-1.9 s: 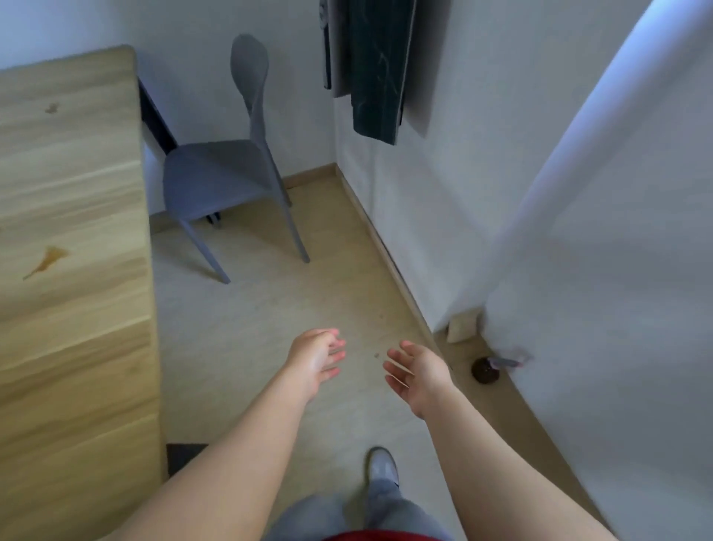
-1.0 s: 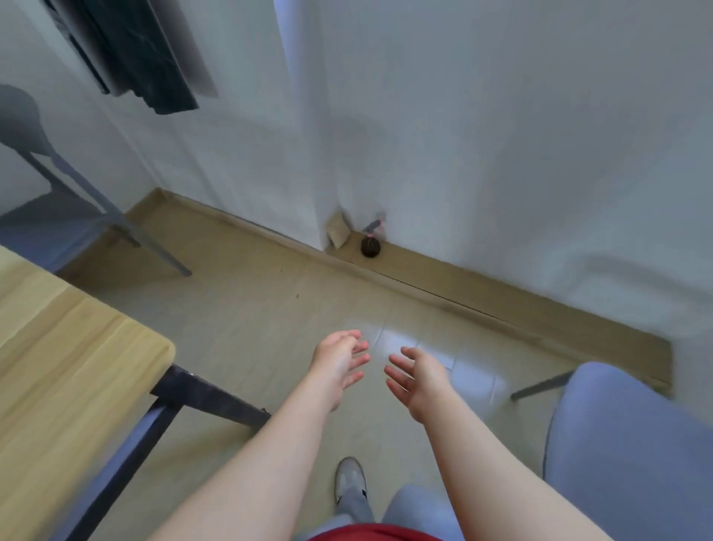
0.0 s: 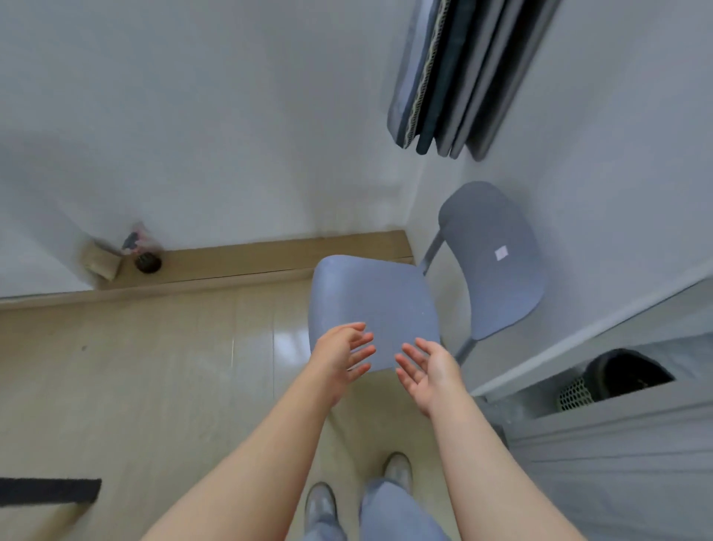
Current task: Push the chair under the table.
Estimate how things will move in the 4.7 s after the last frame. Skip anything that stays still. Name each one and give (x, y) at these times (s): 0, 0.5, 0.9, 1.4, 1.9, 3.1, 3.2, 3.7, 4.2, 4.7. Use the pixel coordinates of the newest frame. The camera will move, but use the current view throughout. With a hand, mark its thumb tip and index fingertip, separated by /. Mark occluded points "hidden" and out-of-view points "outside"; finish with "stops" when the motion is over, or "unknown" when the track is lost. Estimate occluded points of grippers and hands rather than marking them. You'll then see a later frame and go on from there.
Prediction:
gray plastic chair with white sticker: (418, 301) (418, 301) (418, 301) (401, 297) (362, 310) (305, 350) (296, 351) (224, 361) (154, 347) (84, 333)
left hand: (358, 339)/(367, 329) (467, 319)/(479, 312) (536, 326)/(550, 318) (511, 323)/(507, 317) (414, 348)/(411, 336) (328, 409)/(324, 399) (313, 410)/(308, 399) (188, 425)/(178, 415) (96, 369)/(85, 360) (11, 318)/outside
right hand: (419, 347)/(409, 343) (536, 338)/(521, 334) (579, 311)/(561, 305) (537, 287)/(513, 294) (458, 316)/(445, 344) (381, 368)/(373, 344) (368, 368)/(364, 339) (252, 373)/(263, 333) (155, 314)/(171, 288) (60, 264)/(79, 246)

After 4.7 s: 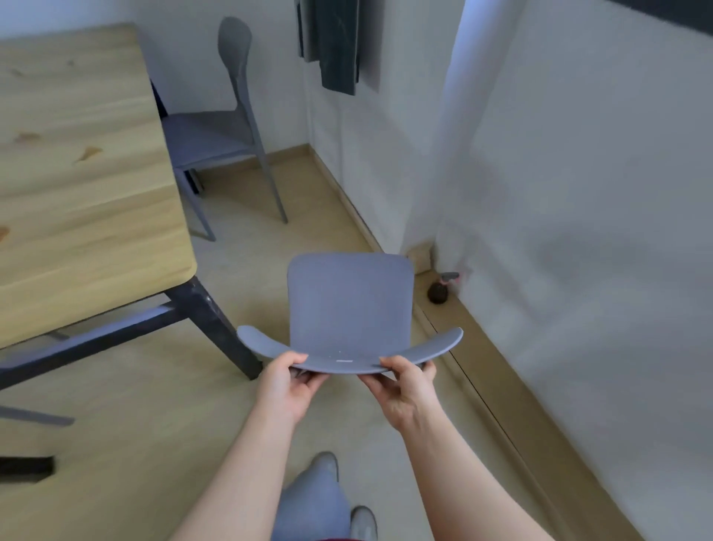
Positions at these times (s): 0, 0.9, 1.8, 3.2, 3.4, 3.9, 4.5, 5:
gray plastic chair with white sticker: (350, 321) (291, 182) (287, 169) (238, 166) (229, 159) (219, 139) (221, 124) (214, 127)
left hand: (309, 360)/(313, 351) (269, 220)/(268, 210) (286, 208)/(248, 231) (261, 185)/(259, 188) (255, 176)/(253, 179) (239, 167)/(235, 169) (229, 165)/(233, 178) (234, 155)/(227, 165)
right hand: (376, 360)/(406, 343) (318, 204)/(336, 194) (314, 174)/(310, 162) (277, 153)/(272, 150) (268, 143)/(263, 141) (244, 144)/(240, 143) (244, 140)/(246, 134) (231, 133)/(230, 132)

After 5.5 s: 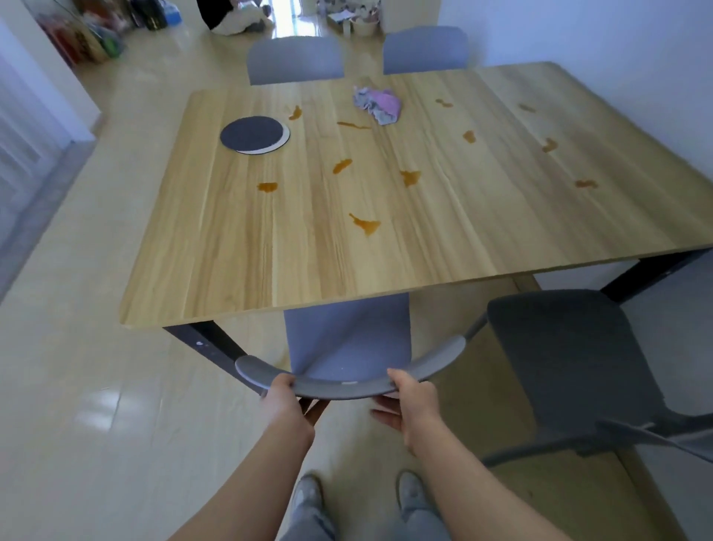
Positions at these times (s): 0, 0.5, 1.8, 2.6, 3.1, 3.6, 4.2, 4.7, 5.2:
gray plastic chair with white sticker: (350, 351) (352, 346) (353, 328) stops
gray plastic chair: (585, 374) (585, 374) (585, 374) (585, 374) (585, 374) (585, 374) (578, 356) (558, 353) (552, 353)
left hand: (299, 377)/(295, 373) (315, 370)/(319, 370) (319, 333)/(318, 328) (338, 324)/(328, 323) (505, 341)/(506, 342) (651, 440)/(662, 446) (587, 365)/(591, 374) (545, 344)/(555, 346) (556, 345)/(566, 348)
right hand: (385, 375)/(388, 381) (418, 359)/(413, 352) (409, 315)/(410, 310) (405, 301)/(402, 310) (561, 351)/(553, 345) outside (676, 405)/(673, 391) (710, 379)/(688, 391) (700, 388)/(687, 386)

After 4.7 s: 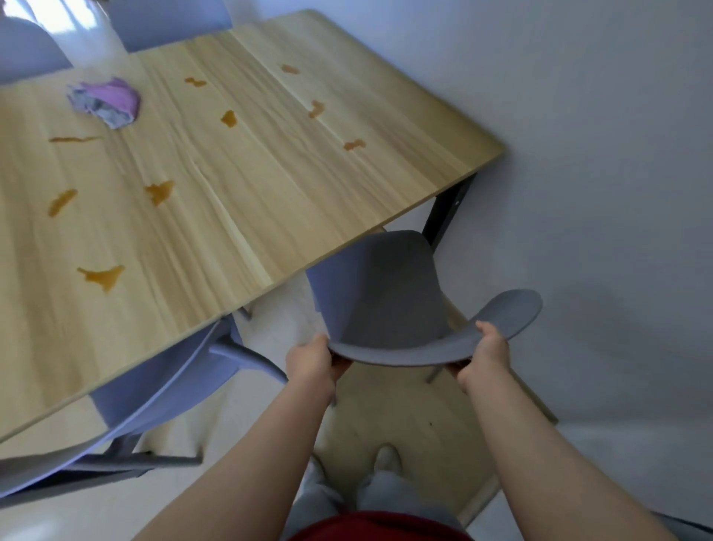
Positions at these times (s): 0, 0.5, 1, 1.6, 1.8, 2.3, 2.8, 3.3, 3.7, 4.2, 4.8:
gray plastic chair: (396, 310) (411, 305) (418, 295) (392, 284) (385, 277) (369, 265) (366, 267) stops
left hand: (331, 343)/(336, 345) (344, 337)/(350, 339) (385, 344)/(386, 336) (396, 313)/(374, 308) (392, 297)/(376, 294) (374, 267)/(352, 268) (362, 268)/(345, 266) (376, 266)/(352, 265) (309, 354)/(298, 341) outside outside
right hand: (468, 317)/(463, 328) (468, 324)/(462, 324) (487, 316)/(484, 315) (461, 275)/(454, 271) (456, 260)/(449, 257) (435, 228)/(430, 227) (430, 228)/(429, 224) (419, 238)/(415, 241) (376, 309)/(374, 315) (138, 538)/outside outside

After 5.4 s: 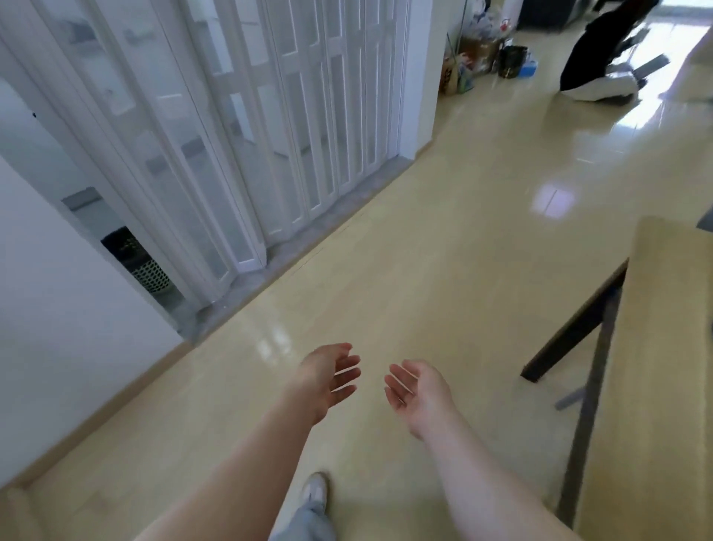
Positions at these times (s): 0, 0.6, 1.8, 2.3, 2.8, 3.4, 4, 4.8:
gray plastic chair: (705, 220) (705, 220) (705, 220) (705, 220) (705, 220) outside outside outside
left hand: (347, 350)/(354, 348) (474, 192)/(481, 194) outside outside outside outside outside outside
right hand: (401, 364)/(397, 365) (504, 212)/(500, 209) outside outside outside outside outside outside

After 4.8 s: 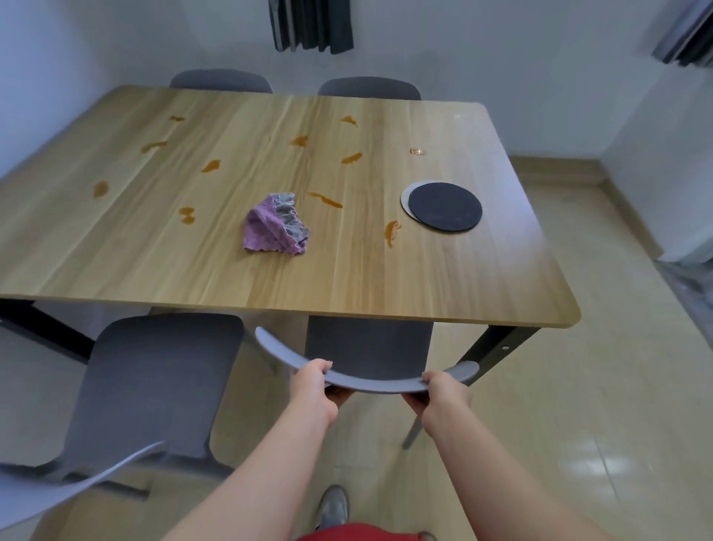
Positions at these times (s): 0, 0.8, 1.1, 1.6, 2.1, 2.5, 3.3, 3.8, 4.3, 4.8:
gray plastic chair: (368, 359) (369, 356) (368, 348) (360, 348) stops
gray plastic chair: (139, 407) (139, 407) (139, 407) (139, 407) (139, 407) (139, 407) (139, 407) (141, 398) (152, 397) (162, 359)
left hand: (334, 367)/(327, 362) (343, 349)/(330, 345) (345, 339)/(333, 339) (331, 348)/(316, 343) (323, 343)/(320, 343) (306, 398)/(313, 392) outside outside outside outside
right hand: (415, 382)/(425, 382) (423, 353)/(431, 353) (424, 346)/(429, 346) (395, 351)/(401, 349) (390, 344)/(392, 349) (391, 423)/(381, 413) outside outside (8, 499)/(55, 478) (28, 379)/(75, 364)

